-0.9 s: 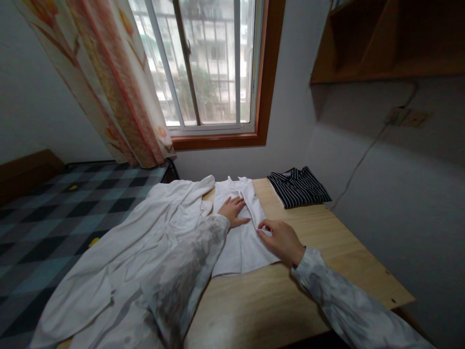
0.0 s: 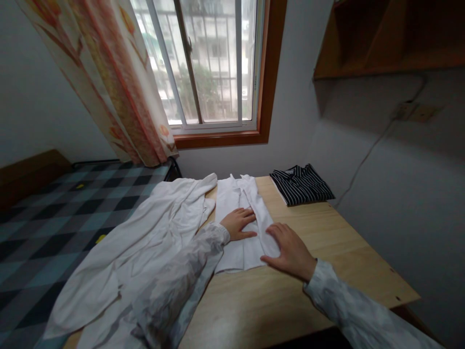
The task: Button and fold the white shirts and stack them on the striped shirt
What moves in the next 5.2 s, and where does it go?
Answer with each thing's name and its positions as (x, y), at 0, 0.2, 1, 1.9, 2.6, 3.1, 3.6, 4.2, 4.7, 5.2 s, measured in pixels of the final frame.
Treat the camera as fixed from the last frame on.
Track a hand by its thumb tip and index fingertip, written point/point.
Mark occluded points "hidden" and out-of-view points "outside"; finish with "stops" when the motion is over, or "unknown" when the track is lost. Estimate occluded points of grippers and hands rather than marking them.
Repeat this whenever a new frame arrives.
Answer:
left hand: (256, 236)/(259, 221) (261, 242)/(262, 220) (248, 219)/(244, 222) (246, 227)/(243, 227) (224, 208)/(222, 211) (222, 208)/(219, 212) (222, 207)/(216, 211) (216, 215)/(211, 215) (222, 229)/(210, 226) (218, 227)/(211, 226)
right hand: (264, 256)/(265, 236) (272, 256)/(269, 247) (273, 217)/(268, 216) (258, 205)/(262, 201) (246, 204)/(246, 196) (232, 192)/(232, 192) (226, 191)/(228, 186) (219, 195)/(222, 188) (224, 213)/(228, 208) (221, 221)/(223, 220)

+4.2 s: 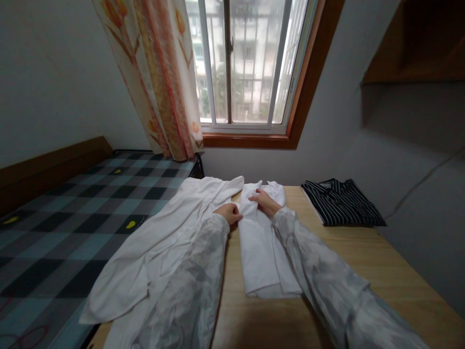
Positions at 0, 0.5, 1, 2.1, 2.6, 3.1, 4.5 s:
white shirt: (263, 233) (267, 234) (269, 236) (271, 236) (271, 234) (274, 235) (270, 236)
left hand: (242, 218)/(238, 218) (251, 236)/(237, 231) (248, 234)/(238, 231) (255, 221)/(245, 218) (268, 229)/(264, 212) (276, 204)/(267, 209) (268, 231)/(266, 230)
right hand: (247, 198)/(250, 191) (252, 219)/(256, 214) (249, 227)/(251, 226) (265, 219)/(265, 214) (277, 205)/(275, 195) (291, 200)/(285, 200) (284, 248)/(282, 226)

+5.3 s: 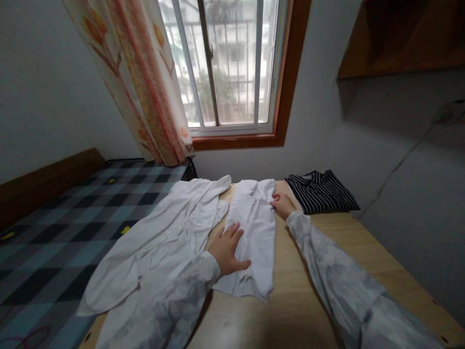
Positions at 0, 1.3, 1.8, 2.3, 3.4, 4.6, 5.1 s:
white shirt: (251, 233) (247, 241) (254, 226) (251, 230) (251, 228) stops
left hand: (248, 266)/(245, 233) (223, 262)/(225, 252) (214, 224)/(214, 214) unknown
right hand: (270, 203)/(272, 197) (284, 191)/(281, 190) (314, 213)/(312, 211) (308, 211)/(313, 213) (307, 228)/(309, 225) (312, 217)/(317, 218) (313, 207)/(320, 213)

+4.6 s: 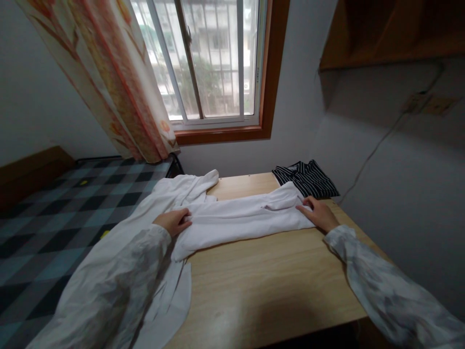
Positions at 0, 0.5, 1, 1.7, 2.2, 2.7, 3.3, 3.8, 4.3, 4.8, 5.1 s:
white shirt: (240, 219) (241, 219) (242, 221) (263, 230) (265, 230) stops
right hand: (298, 206)/(303, 207) (299, 197)/(305, 201) (303, 201)/(302, 203) (337, 211)/(339, 211) (292, 226)/(287, 210) (298, 226)/(294, 211) (290, 234)/(285, 217) (288, 225)/(282, 222) (289, 225)/(282, 223) (280, 229)/(273, 222) (266, 239)/(262, 220)

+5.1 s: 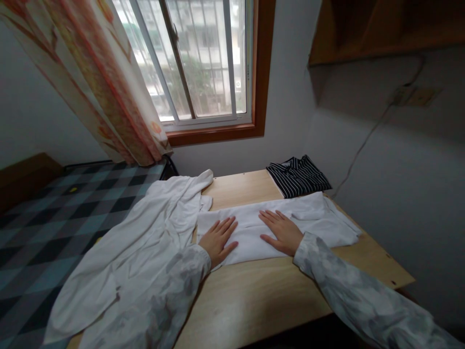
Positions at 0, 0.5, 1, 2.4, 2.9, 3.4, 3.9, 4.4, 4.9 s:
white shirt: (263, 230) (264, 229) (262, 230) (270, 227) (287, 226) (300, 225) (291, 225) (294, 223) (297, 222)
left hand: (236, 243)/(239, 224) (228, 247)/(231, 225) (210, 233)/(206, 222) unknown
right hand: (263, 236)/(257, 217) (300, 225)/(297, 208) (308, 224)/(306, 208) (308, 224)/(306, 209) (308, 224)/(305, 209) (309, 222)/(307, 208) (266, 211)/(272, 211) (270, 203)/(269, 203) (286, 212)/(287, 210)

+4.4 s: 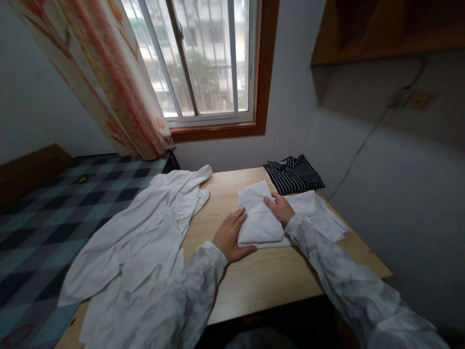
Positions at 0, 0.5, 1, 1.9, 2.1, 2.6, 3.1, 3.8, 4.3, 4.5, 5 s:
white shirt: (283, 218) (288, 218) (290, 218) (289, 218) (289, 220) (289, 226) (288, 227) (285, 228) (284, 227) (284, 228) (271, 226)
left hand: (255, 250)/(250, 216) (244, 201)/(241, 198) (257, 213)/(252, 201) (258, 241)/(261, 212) (252, 243)/(261, 215) (247, 252)/(260, 228) (258, 231)/(251, 210) (247, 227)/(248, 207) (273, 245)/(263, 211) (268, 232)/(261, 209) (248, 229)/(248, 205)
right hand: (263, 199)/(262, 199) (278, 208)/(279, 206) (285, 207)/(288, 206) (283, 231)/(268, 216) (290, 223)/(274, 215) (298, 241)/(278, 229) (288, 246)/(275, 233) (282, 250)/(275, 223) (281, 239)/(284, 213) (281, 239)/(284, 213) (277, 243)/(272, 221)

